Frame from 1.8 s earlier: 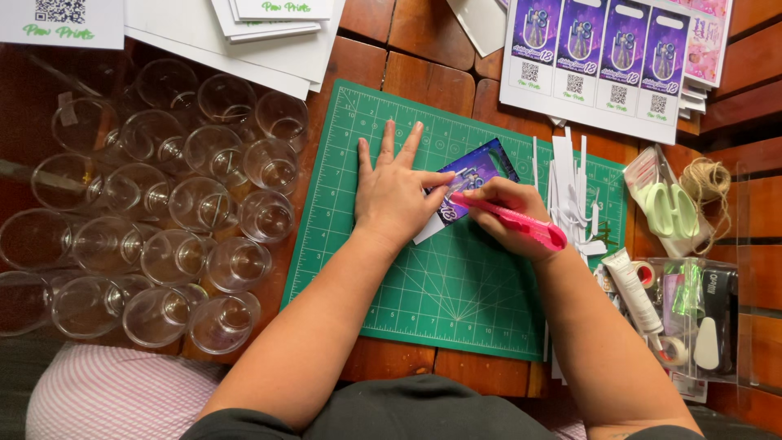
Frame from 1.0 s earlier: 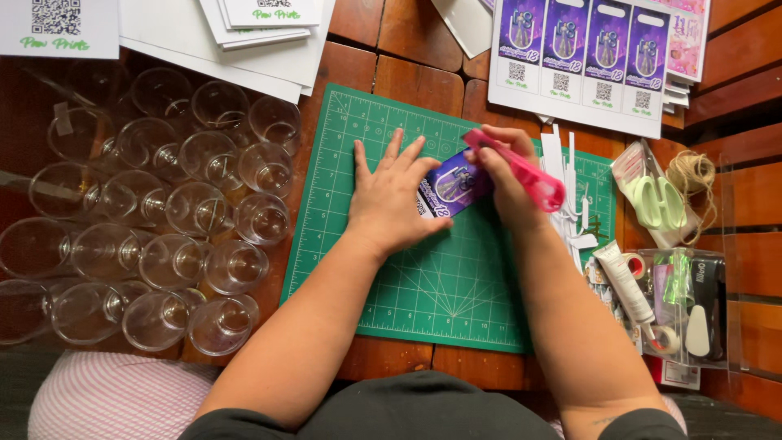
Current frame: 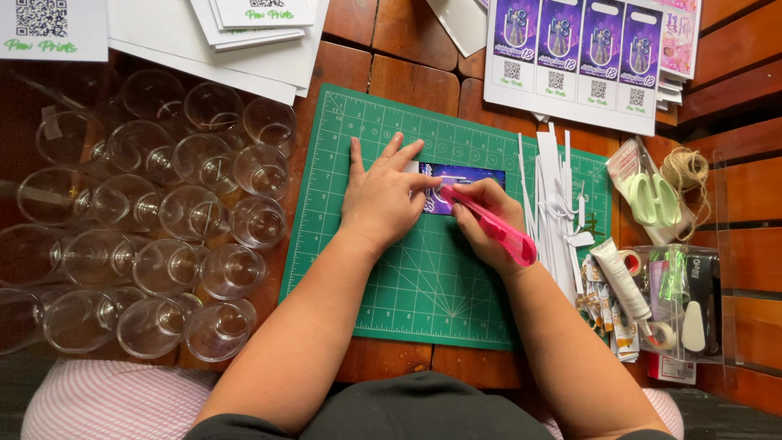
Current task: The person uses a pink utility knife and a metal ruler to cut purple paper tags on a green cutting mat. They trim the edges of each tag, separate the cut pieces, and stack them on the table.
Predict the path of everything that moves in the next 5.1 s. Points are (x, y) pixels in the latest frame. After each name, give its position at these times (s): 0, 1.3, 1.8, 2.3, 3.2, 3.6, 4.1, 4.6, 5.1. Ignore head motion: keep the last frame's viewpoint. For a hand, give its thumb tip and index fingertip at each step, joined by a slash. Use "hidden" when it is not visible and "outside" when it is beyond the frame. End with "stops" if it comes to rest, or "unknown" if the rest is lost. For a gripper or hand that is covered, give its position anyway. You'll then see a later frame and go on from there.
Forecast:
purple paper tag: (447, 189) (447, 189) (448, 190) (446, 190) (447, 190) (448, 191) (449, 191) (442, 192) (463, 195)
pink utility knife: (491, 225) (491, 227) (495, 225) (495, 225) (501, 221) (505, 218) (563, 237) (509, 231) (518, 193)
left hand: (423, 190)/(441, 186) (436, 187)/(440, 183) (436, 185)/(441, 182) (435, 186)/(441, 183) (435, 186)/(441, 183) (435, 187)/(440, 184) (442, 213)/(441, 167) (435, 206)/(420, 185) (476, 201)/(467, 197)
right hand: (450, 206)/(452, 186) (450, 208)/(452, 197) (452, 210)/(454, 200) (456, 210)/(458, 202) (457, 212)/(457, 204) (458, 212)/(456, 203) (543, 222)/(514, 238) (498, 232)/(530, 208) (482, 200)/(485, 184)

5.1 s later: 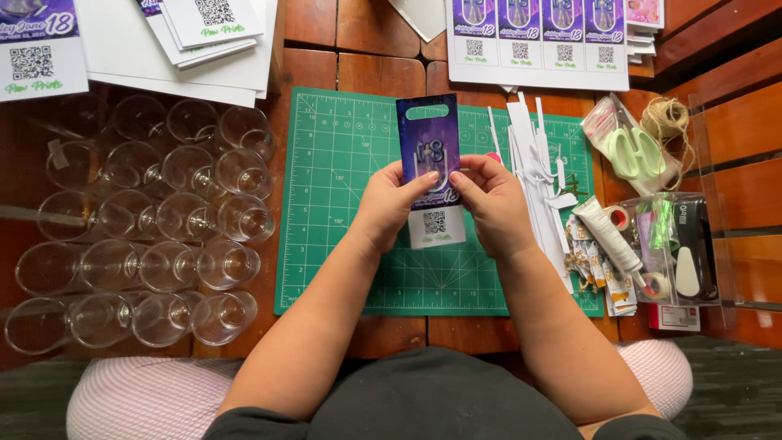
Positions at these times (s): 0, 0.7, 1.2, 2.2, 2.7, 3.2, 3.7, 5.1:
purple paper tag: (431, 171) (422, 175) (424, 172) (419, 180) (419, 183) (418, 181) (419, 178) (428, 174)
left hand: (441, 174)/(433, 172) (433, 173)/(426, 167) (430, 168)/(424, 166) (445, 186)/(430, 184) (436, 185)/(422, 191) (437, 182)/(423, 187) (445, 182)/(430, 183) (439, 164)/(432, 159)
right hand: (452, 174)/(454, 159) (442, 187)/(443, 179) (457, 181)/(444, 179) (437, 191)/(445, 180) (448, 180)/(448, 183) (447, 178)/(445, 184) (441, 175)/(443, 182) (437, 178)/(443, 176)

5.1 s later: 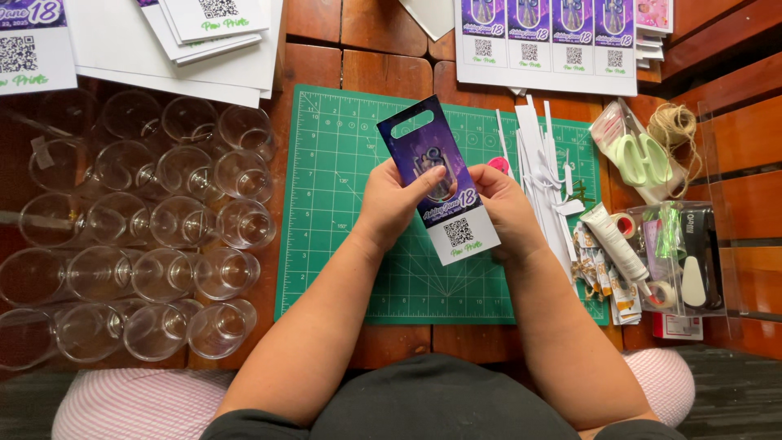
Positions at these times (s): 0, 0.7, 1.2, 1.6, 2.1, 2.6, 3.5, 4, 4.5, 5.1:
purple paper tag: (439, 181) (452, 179) (463, 175) (442, 160) (406, 174) (410, 157) (405, 149) stops
pink utility knife: (499, 165) (499, 165) (499, 165) (499, 165) (492, 210) (539, 202) (476, 183) (475, 185) (472, 191) (473, 192)
left hand: (451, 171)/(443, 166) (440, 156)/(448, 174) (439, 165)/(442, 171) (426, 163)/(435, 142) (391, 166)/(386, 124) (406, 179)/(426, 164) (419, 170)/(425, 166) stops
right hand: (447, 185)/(453, 183) (461, 186)/(469, 186) (473, 176)/(481, 181) (471, 185)/(479, 179) (484, 227)/(501, 193) (513, 177)/(516, 173) (446, 165)/(445, 150) (444, 167)/(442, 154) (441, 171)/(440, 162) (445, 171)/(443, 162)

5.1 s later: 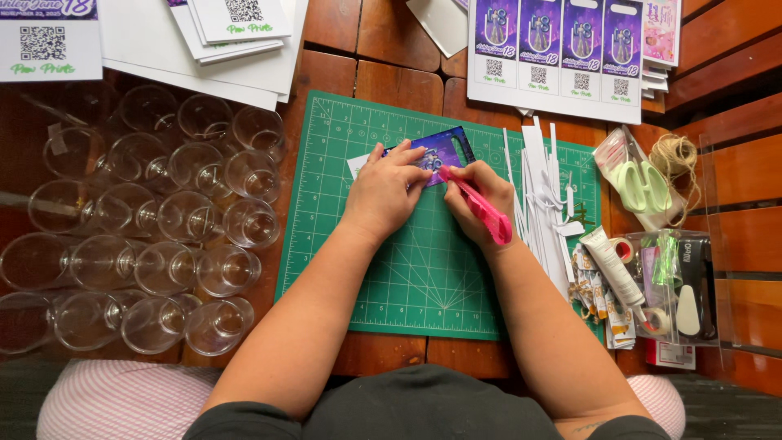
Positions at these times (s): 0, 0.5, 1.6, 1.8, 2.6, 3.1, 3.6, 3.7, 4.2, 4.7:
purple paper tag: (415, 159) (416, 159) (413, 158) (413, 158) (412, 157) (413, 159) (425, 170) (426, 174) (435, 200) (459, 206)
pink utility knife: (480, 207) (489, 204) (473, 175) (473, 175) (471, 178) (483, 170) (536, 212) (534, 218) stops
left hand: (426, 181)/(431, 177) (426, 181)/(432, 177) (424, 182)/(434, 174) (425, 182)/(435, 174) (424, 181)/(434, 175) (425, 182)/(433, 176) (424, 193)/(410, 166) (428, 196)/(410, 162) (445, 229)/(409, 190) (473, 229)/(447, 191)
right hand: (453, 184)/(452, 175) (459, 176)/(460, 165) (443, 156)/(446, 147) (441, 155)/(444, 147) (442, 159)/(446, 152) (452, 151)/(452, 142) (509, 212)/(535, 205) (506, 220)/(543, 196) (520, 231)/(542, 210) (483, 228)/(481, 211)

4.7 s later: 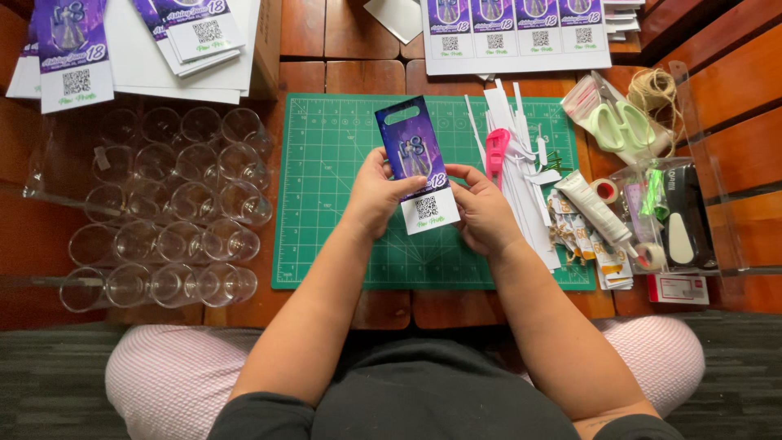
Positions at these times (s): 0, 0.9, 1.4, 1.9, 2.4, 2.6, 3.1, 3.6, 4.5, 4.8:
purple paper tag: (417, 165) (424, 173) (414, 162) (403, 152) (396, 144) (392, 147) (400, 139) stops
metal ruler: (712, 171) (712, 171) (712, 171) (712, 171) (702, 173) (701, 172) (707, 169) (546, 188) (393, 190) (390, 194)
left hand: (428, 181)/(404, 153) (408, 133)/(408, 154) (383, 127)/(392, 134) (410, 116)/(408, 110) (385, 166)/(382, 147) (373, 180)/(368, 159) (379, 162)/(375, 144) (370, 163)/(369, 162) (376, 169)/(371, 145) (376, 171)/(370, 145)
right hand: (442, 181)/(442, 168) (435, 173)/(434, 178) (435, 189)/(440, 187) (626, 198)/(641, 186) (706, 250)/(730, 234) (708, 247)/(730, 233) (720, 234)/(735, 216) (538, 225)/(542, 200) (424, 255)/(421, 226) (422, 256)/(421, 224)

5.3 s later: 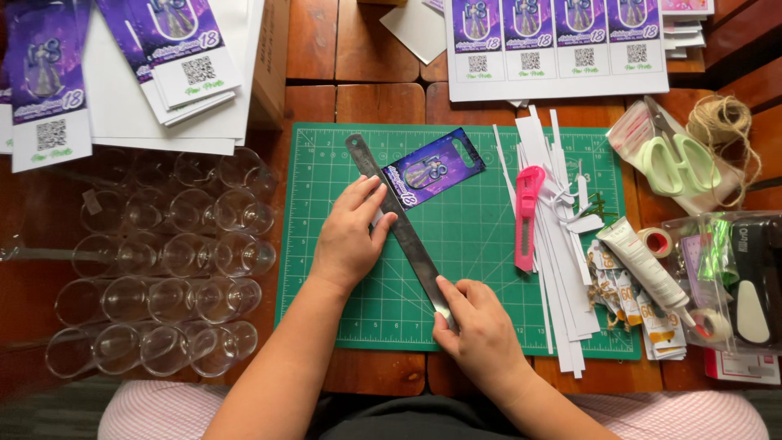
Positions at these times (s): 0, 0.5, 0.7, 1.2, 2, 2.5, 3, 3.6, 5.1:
pink utility knife: (527, 219) (527, 219) (527, 219) (527, 219) (527, 219) (527, 219) (526, 213) (534, 221) (464, 220)
right hand: (439, 312)/(442, 279) (442, 310)/(444, 277) (442, 311)/(444, 278) (441, 310)/(443, 278) (441, 310)/(442, 280) (441, 310)/(443, 279) (525, 260)/(502, 232) (554, 216)/(546, 200) (459, 234)/(462, 201)

